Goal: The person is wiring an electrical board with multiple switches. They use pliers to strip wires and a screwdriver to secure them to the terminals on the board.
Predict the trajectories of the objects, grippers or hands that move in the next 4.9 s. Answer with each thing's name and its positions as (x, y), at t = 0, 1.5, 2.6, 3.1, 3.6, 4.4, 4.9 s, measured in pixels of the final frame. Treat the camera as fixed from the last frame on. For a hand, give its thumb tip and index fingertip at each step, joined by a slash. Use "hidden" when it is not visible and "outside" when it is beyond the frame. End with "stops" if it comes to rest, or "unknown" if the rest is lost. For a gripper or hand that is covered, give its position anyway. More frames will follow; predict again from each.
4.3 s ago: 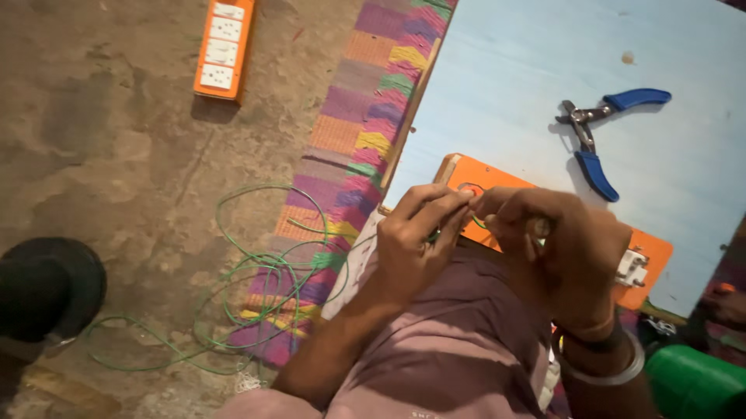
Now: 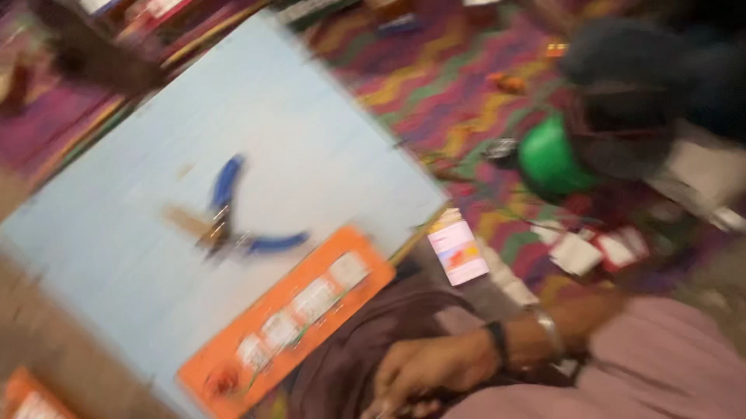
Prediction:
right hand: (367, 409)/(373, 413) (374, 253)/(366, 244) (384, 249)/(376, 239) (374, 254)/(372, 242) (365, 258)/(363, 246) (375, 241)/(388, 246) (352, 250)/(374, 246)

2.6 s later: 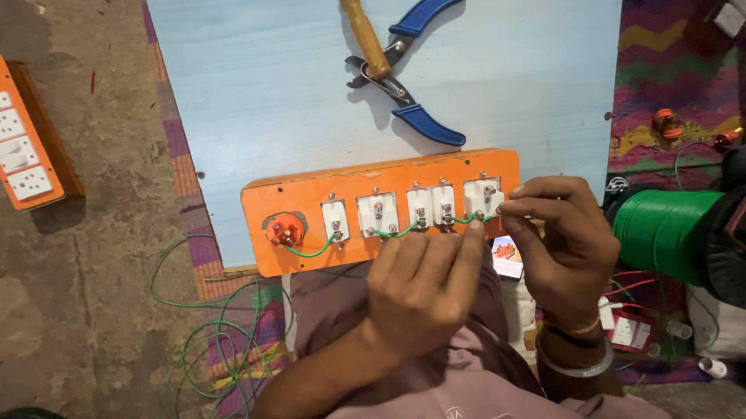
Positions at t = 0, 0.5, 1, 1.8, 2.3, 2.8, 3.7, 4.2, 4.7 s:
yellow-handled screwdriver: (361, 30) (361, 30) (361, 30) (361, 30) (361, 30) (361, 30) (347, 6) (647, 242) (598, 241)
long loose green wire: (227, 320) (227, 322) (221, 325) (217, 326) (215, 330) (212, 336) (218, 340) (216, 340) (229, 331)
left hand: (467, 242)/(473, 219) (474, 238)/(478, 219) (469, 240)/(474, 221) (467, 242)/(474, 221) (466, 239)/(473, 222) (472, 237)/(470, 233) (477, 255)/(471, 225) (490, 217)/(496, 205) (490, 218)/(497, 201)
right hand: (505, 218)/(512, 204) (500, 218)/(517, 207) (496, 218)/(512, 205) (509, 206)/(514, 218) (494, 202)/(521, 214) (495, 201)/(526, 229) (388, 67)/(362, 49) (675, 267)/(739, 194) (608, 264)/(665, 238)

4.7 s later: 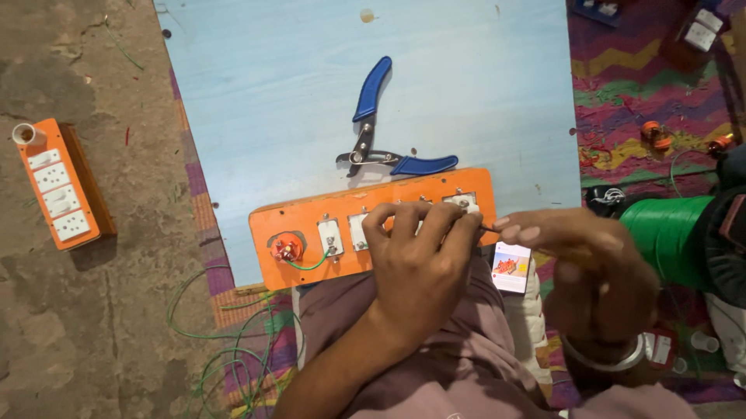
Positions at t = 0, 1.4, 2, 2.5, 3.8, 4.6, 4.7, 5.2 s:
blue-handled wire stripper pliers: (373, 144) (373, 144) (373, 144) (373, 144) (379, 125) (537, 265) (526, 267) (425, 291)
yellow-handled screwdriver: (548, 239) (523, 245) hidden hidden (205, 143) stops
orange switchboard panel with exposed terminals: (373, 228) (373, 230) (373, 220) (368, 214) (375, 225) stops
long loose green wire: (239, 338) (242, 343) hidden hidden (217, 364) (212, 374) (213, 377) (206, 386)
left hand: (468, 229)/(473, 213) (473, 231)/(473, 215) (454, 231)/(441, 223) (436, 227)/(423, 220) (396, 292)/(398, 269) (395, 307)/(389, 282) (382, 313)/(378, 293) (348, 261)/(344, 243)
right hand: (569, 262)/(599, 231) (500, 246)/(541, 218) (490, 253)/(511, 240) (513, 241)/(522, 261) (407, 155)/(365, 98) (603, 311)/(531, 219) (585, 328)/(503, 222) (463, 311)/(403, 268)

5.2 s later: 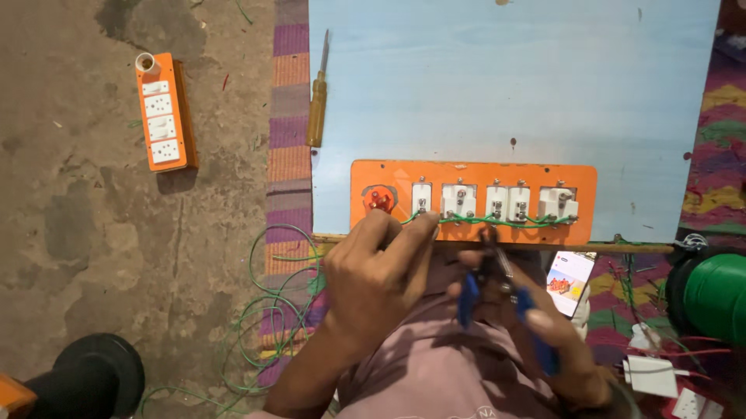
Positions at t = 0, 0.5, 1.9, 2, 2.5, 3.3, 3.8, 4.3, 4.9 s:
blue-handled wire stripper pliers: (499, 283) (479, 277) (507, 335) (522, 340) (633, 293) (628, 294) (622, 295) (618, 309) (702, 220)
long loose green wire: (282, 314) (284, 312) (289, 308) (290, 306) (300, 308) (325, 297) (321, 299) (315, 299) (303, 299)
short green wire piece: hidden hidden (520, 242) (520, 242) (531, 242) (605, 236) (607, 240) (595, 250) (564, 240)
left hand: (429, 235)/(433, 215) (432, 241)/(435, 221) (482, 324)/(446, 312) (491, 320)/(443, 313) (486, 268)/(491, 247) (582, 245)/(612, 226) (597, 244)/(600, 231) (607, 278)/(586, 252) (605, 234)/(555, 223)
right hand: (539, 311)/(470, 258) (503, 305)/(457, 257) (523, 378)/(485, 311) (555, 366)/(517, 295) (662, 293)/(602, 237) (590, 330)/(629, 239) (587, 320)/(627, 244) (589, 346)/(605, 258) (622, 250)/(709, 156)

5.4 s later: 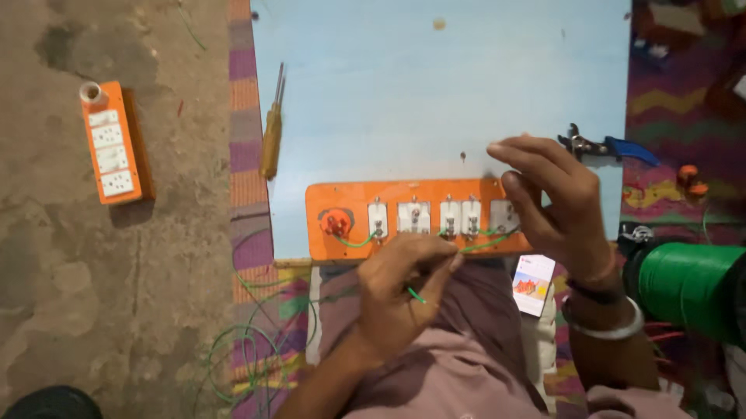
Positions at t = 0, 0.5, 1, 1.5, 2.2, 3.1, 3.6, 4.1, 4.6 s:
long loose green wire: (259, 343) (252, 335) (264, 325) (276, 319) (277, 321) (255, 331) (243, 337) (237, 338) (234, 335)
short green wire piece: (490, 242) (456, 258) (444, 240) (447, 239) (450, 243) (457, 239) (471, 241) (471, 241) (455, 238)
left hand: (460, 256)/(456, 244) (434, 268)/(426, 264) (426, 250)/(423, 233) (429, 244)/(415, 238) (415, 259)/(410, 236) (412, 288)/(403, 261) (419, 296)/(419, 300) (422, 342)/(431, 330) (405, 270)/(405, 247)
right hand: (514, 171)/(506, 147) (448, 269)/(449, 264) (448, 251)/(453, 238) (436, 255)/(444, 240) (438, 252)/(439, 242) (447, 263)/(457, 241) (441, 294)/(442, 287) (467, 335)/(469, 323) (459, 244)/(463, 236)

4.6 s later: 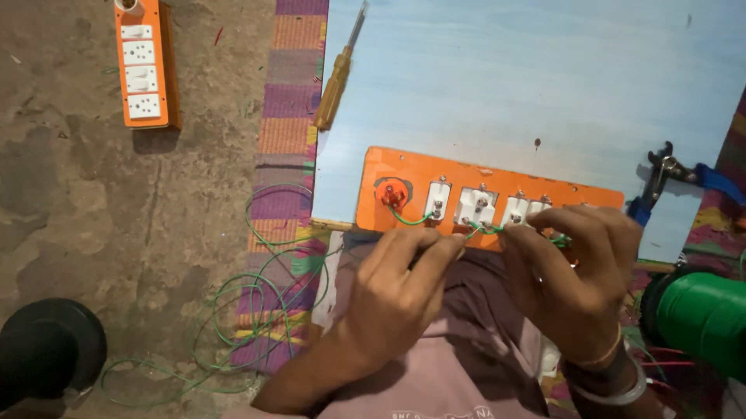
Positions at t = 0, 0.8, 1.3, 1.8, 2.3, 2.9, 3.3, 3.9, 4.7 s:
short green wire piece: (508, 232) (500, 231) (492, 229) stops
left hand: (449, 256)/(456, 233) (454, 246)/(461, 224) (463, 237)/(460, 227) (461, 235)/(459, 229) (466, 240)/(459, 235) (466, 241)/(456, 239) (469, 239)/(457, 240) (468, 236)/(459, 231) (463, 236)/(461, 230)
right hand: (509, 239)/(518, 232) (507, 234)/(512, 233) (499, 229)/(507, 228) (497, 230)/(505, 228) (499, 231)/(504, 228) (496, 232)/(505, 228) (498, 228)/(506, 226) stops

